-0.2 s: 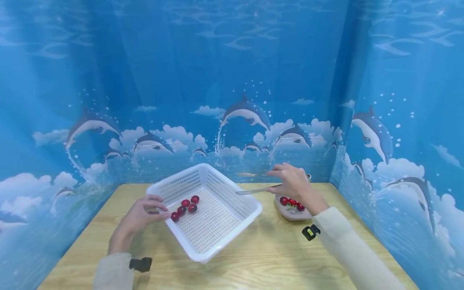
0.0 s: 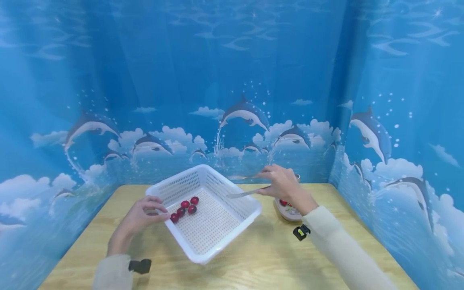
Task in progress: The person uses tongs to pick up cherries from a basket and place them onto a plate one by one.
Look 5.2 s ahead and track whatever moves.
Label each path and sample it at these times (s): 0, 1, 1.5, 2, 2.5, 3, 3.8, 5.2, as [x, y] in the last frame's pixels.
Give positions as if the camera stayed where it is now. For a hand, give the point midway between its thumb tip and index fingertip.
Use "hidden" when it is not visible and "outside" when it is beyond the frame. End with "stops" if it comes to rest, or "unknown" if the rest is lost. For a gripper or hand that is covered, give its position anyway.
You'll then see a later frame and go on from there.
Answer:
metal tongs: [260, 184] [228, 189] [214, 192] [207, 193] [205, 195] [206, 196] [212, 194] [235, 189]
red cherry: [191, 209] [191, 209] [191, 209] [191, 209] [191, 209] [192, 208] [195, 206] [210, 199]
right hand: [255, 186] [225, 191] [213, 193] [206, 196] [204, 198] [206, 198] [210, 196] [232, 192]

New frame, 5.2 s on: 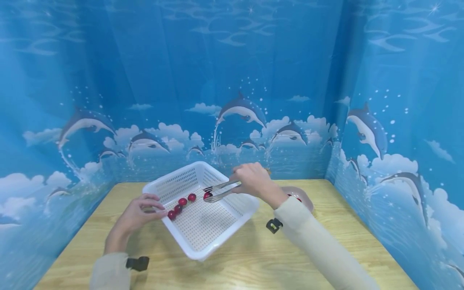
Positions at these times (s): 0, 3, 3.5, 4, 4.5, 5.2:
metal tongs: [233, 186] [312, 199] [302, 187] [286, 177] [259, 179] [234, 185]
red cherry: [207, 197] [287, 205] stops
right hand: [229, 189] [307, 201] [296, 189] [279, 180] [254, 182] [229, 188]

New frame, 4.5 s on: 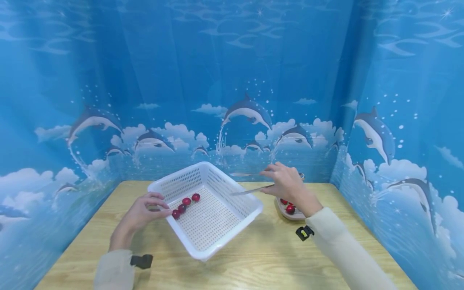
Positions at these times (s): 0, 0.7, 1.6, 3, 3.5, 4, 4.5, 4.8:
metal tongs: [264, 181] [238, 186] [205, 192] [193, 196] [200, 193] [214, 191] [230, 194] [237, 197]
red cherry: [175, 213] [175, 213] [175, 213] [177, 212] [181, 207] [189, 205] [201, 205] [207, 205]
right hand: [258, 183] [233, 189] [203, 196] [193, 199] [199, 196] [213, 195] [226, 197] [233, 198]

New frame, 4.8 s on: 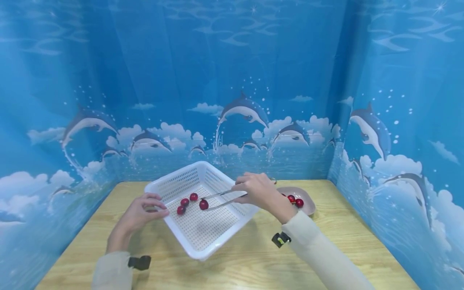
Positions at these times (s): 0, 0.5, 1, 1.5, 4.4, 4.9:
metal tongs: [234, 196] [246, 199] [256, 203] [267, 196] [313, 200] [308, 195]
red cherry: [204, 205] [212, 204] [218, 204] [230, 196] [284, 206] [284, 206]
right hand: [230, 197] [240, 202] [250, 204] [263, 199] [308, 202] [304, 196]

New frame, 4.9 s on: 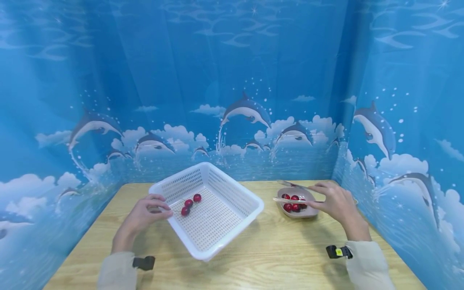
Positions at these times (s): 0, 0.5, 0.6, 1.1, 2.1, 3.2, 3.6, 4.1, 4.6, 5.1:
metal tongs: [312, 195] [307, 194] [306, 194] [303, 194] [273, 194] [220, 183] [212, 185] [210, 187] [210, 185] [215, 182]
right hand: [308, 196] [302, 196] [301, 196] [298, 196] [267, 196] [217, 185] [211, 184] [209, 187] [209, 185] [213, 184]

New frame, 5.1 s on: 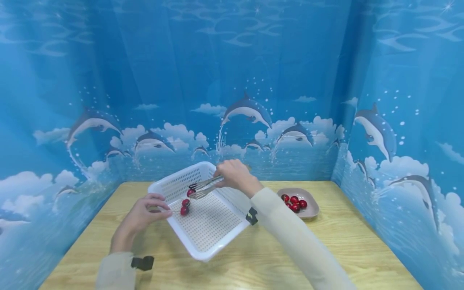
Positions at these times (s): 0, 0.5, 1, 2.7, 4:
metal tongs: [215, 182] [229, 182] [248, 182] [314, 187] [323, 199]
red cherry: [191, 193] [200, 191] [215, 187] [275, 186] [292, 197]
right hand: [213, 184] [226, 184] [242, 183] [306, 189] [316, 200]

